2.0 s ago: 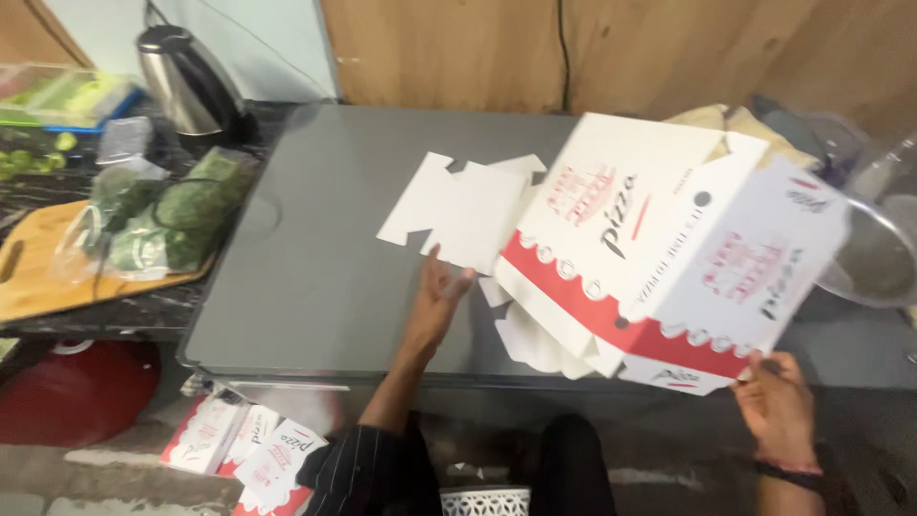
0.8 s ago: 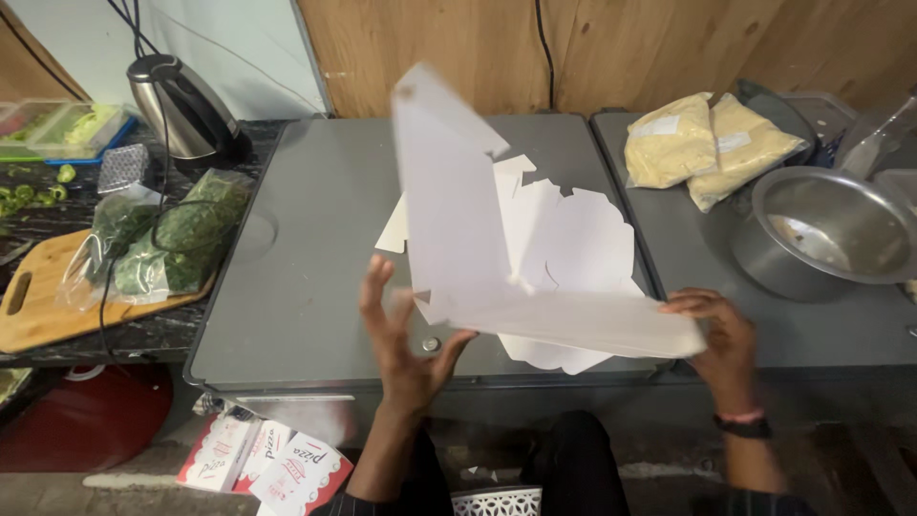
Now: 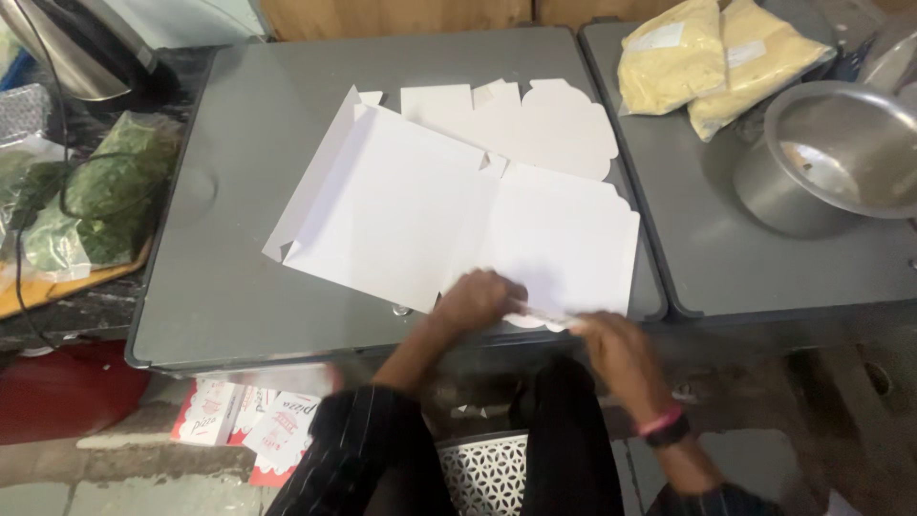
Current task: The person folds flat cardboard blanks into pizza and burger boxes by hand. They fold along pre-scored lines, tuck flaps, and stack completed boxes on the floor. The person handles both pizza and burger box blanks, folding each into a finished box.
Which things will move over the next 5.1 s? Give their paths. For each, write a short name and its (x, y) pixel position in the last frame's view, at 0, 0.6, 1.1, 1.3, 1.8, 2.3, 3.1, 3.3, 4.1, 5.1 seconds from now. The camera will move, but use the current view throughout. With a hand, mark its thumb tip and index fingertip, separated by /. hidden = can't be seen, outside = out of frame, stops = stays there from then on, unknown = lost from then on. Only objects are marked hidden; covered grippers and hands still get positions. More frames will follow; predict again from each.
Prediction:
red and white pizza box: (458, 222) (464, 236) (460, 245) (467, 280) (478, 286) (485, 295) (493, 276) (498, 285) (487, 295) (500, 283)
left hand: (520, 310)/(516, 302) (509, 320)/(512, 305) (495, 341)/(512, 333) (508, 386)/(522, 376) (523, 388)/(529, 386) (450, 366)/(462, 356) (477, 347)/(453, 267) (478, 352)/(455, 269) (400, 226)/(380, 194) (374, 331)/(377, 324)
right hand: (568, 335)/(569, 312) (587, 227)/(600, 198) (586, 246)/(576, 232) (576, 253)/(568, 209) (510, 230)/(508, 223) (511, 243)/(508, 222) (445, 203)/(422, 190) (430, 211)/(413, 206) (461, 236)/(452, 212) (429, 345)/(420, 325)

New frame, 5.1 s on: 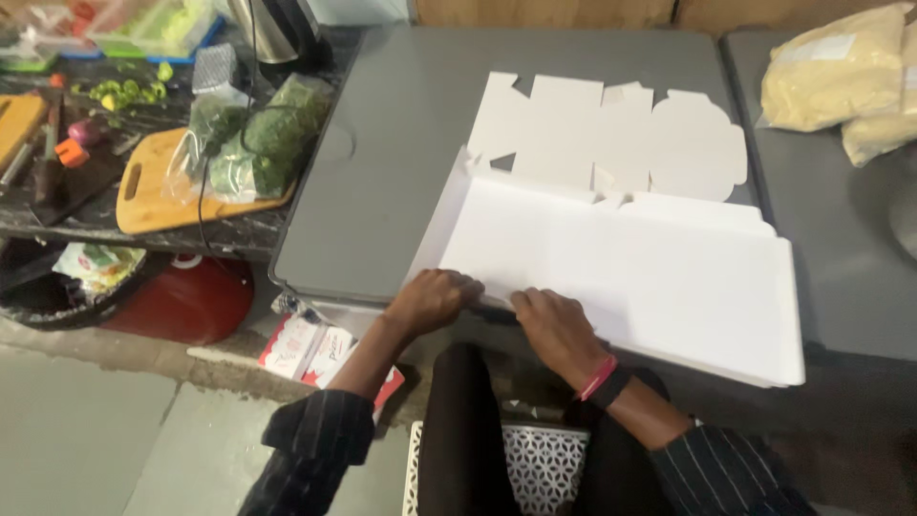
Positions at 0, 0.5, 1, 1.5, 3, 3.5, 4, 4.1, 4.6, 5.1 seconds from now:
red and white pizza box: (602, 272) (609, 266) (598, 255) (506, 199) (537, 206) (539, 202) (545, 203) (543, 212) (544, 210) (558, 260)
left hand: (470, 295)/(474, 289) (480, 255)/(461, 226) (436, 222)/(435, 200) (534, 317)/(535, 309) (465, 342)/(444, 328) (470, 351)/(476, 325) (468, 347)/(478, 328) (476, 363)/(474, 339) (498, 374)/(491, 363) (548, 257)/(513, 214)
right hand: (521, 318)/(516, 297) (528, 309)/(535, 288) (528, 328)/(517, 309) (621, 317)/(618, 311) (604, 354)/(600, 330) (623, 338)/(619, 318) (637, 334)/(628, 322) (629, 351)/(635, 328) (643, 332)/(658, 325) (653, 387)/(658, 385)

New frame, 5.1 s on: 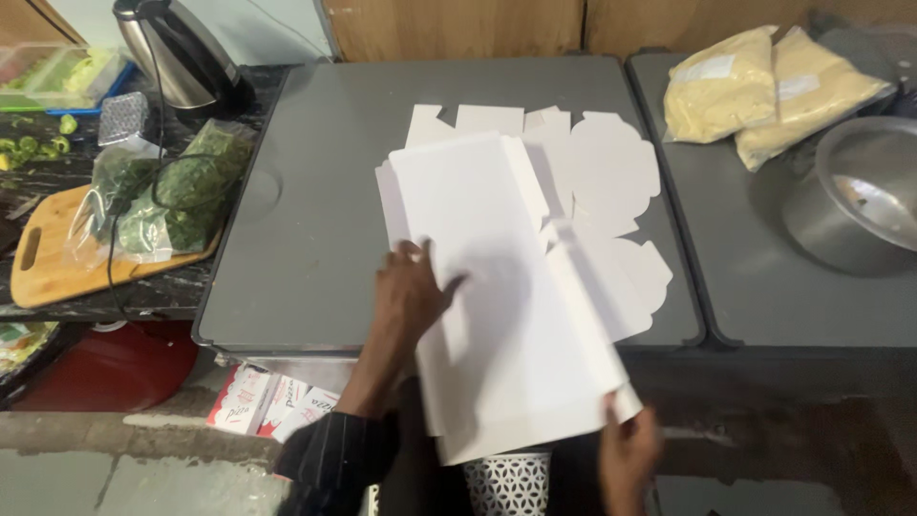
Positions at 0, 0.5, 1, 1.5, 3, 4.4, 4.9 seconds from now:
red and white pizza box: (494, 287) (486, 280) (495, 310) (522, 314) (554, 425) (574, 367) (549, 427)
left hand: (481, 286)/(444, 246) (493, 403)/(510, 352) (521, 503)/(508, 505) (448, 412)/(455, 409) (450, 381)/(467, 372) (478, 359)/(477, 361) (488, 398)/(504, 388)
right hand: (600, 401)/(606, 398) (592, 336)/(580, 343) (560, 363)/(558, 361) (551, 391)/(554, 393) (560, 395)/(574, 388) (564, 394)/(573, 385) (573, 391)/(573, 381)

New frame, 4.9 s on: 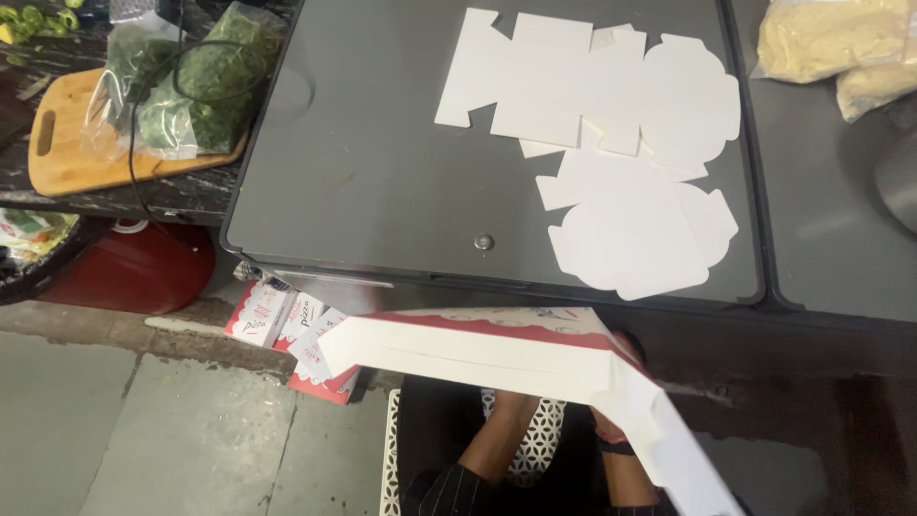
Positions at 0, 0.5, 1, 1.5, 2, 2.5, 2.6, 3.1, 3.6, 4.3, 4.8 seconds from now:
red and white pizza box: (573, 370) (575, 343) (539, 389) (633, 340) (673, 233) (679, 221) (679, 225) (678, 220) (676, 226) (576, 193) (577, 231)
left hand: (513, 336)/(529, 328) (544, 337)/(541, 343) (510, 317)/(517, 317) (525, 276)/(544, 283) (640, 207)/(649, 187) (627, 149)/(634, 137) (625, 153)/(632, 140) (633, 156)/(645, 139) (634, 153)/(645, 140) (502, 94)/(508, 67) (469, 206)/(457, 188)
right hand: (604, 338)/(606, 328) (594, 337)/(595, 320) (775, 461)/(726, 355) (722, 401)/(797, 347) (794, 214)/(767, 143) (731, 166)/(710, 145) (727, 168)/(704, 142) (718, 148)/(702, 131) (702, 136)/(710, 142) (905, 255)/outside (697, 259)/(744, 212)

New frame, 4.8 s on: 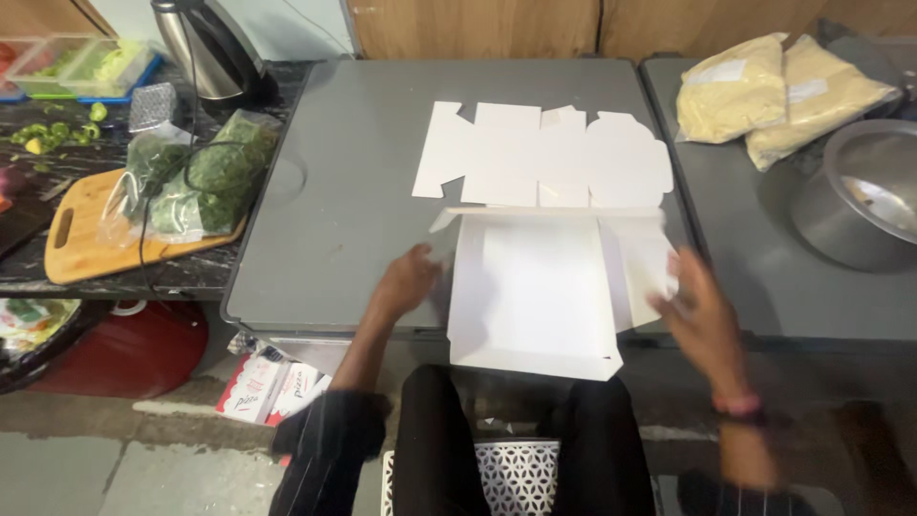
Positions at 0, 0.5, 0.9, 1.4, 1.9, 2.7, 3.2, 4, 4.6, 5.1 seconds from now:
red and white pizza box: (545, 280) (539, 286) (532, 293) (533, 272) (531, 284) (548, 289) (530, 267) (487, 261) (496, 257) (520, 263)
left hand: (447, 265)/(436, 250) (578, 332)/(612, 309) (591, 328)/(595, 321) (592, 317)/(595, 315) (603, 317)/(603, 315) (488, 377)/(498, 341) (490, 335)/(491, 333) (497, 341)/(489, 324) (495, 354)/(497, 344) (440, 367)/(430, 350)
right hand: (649, 296)/(683, 252) (610, 374)/(613, 366) (619, 370)/(617, 372) (608, 338)/(607, 333) (621, 331)/(617, 333) (517, 429)/(540, 387) (534, 389)/(538, 386) (532, 358)/(535, 354) (530, 365)/(531, 362) (534, 344)/(546, 343)

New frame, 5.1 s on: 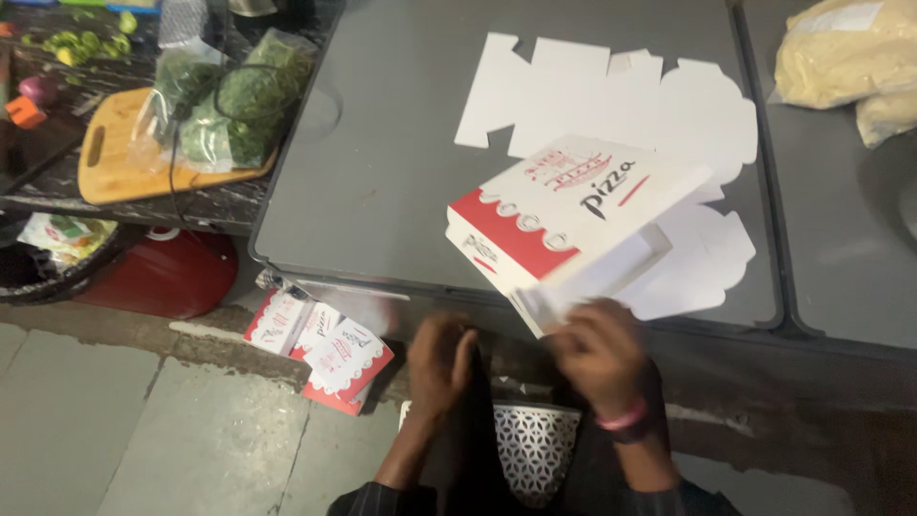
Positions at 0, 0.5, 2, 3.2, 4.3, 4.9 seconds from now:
red and white pizza box: (570, 229) (572, 220) (550, 220) (534, 224) stops
left hand: (471, 332)/(461, 313) (476, 240)/(459, 212) (468, 194)/(454, 179) (461, 190)/(463, 175) (468, 271)/(450, 228) (477, 283)/(470, 246)
right hand: (576, 320)/(588, 320) (732, 131)/(636, 140) (607, 157)/(600, 170) (596, 158)/(600, 184) (607, 285)/(622, 234) (600, 294)/(608, 251)

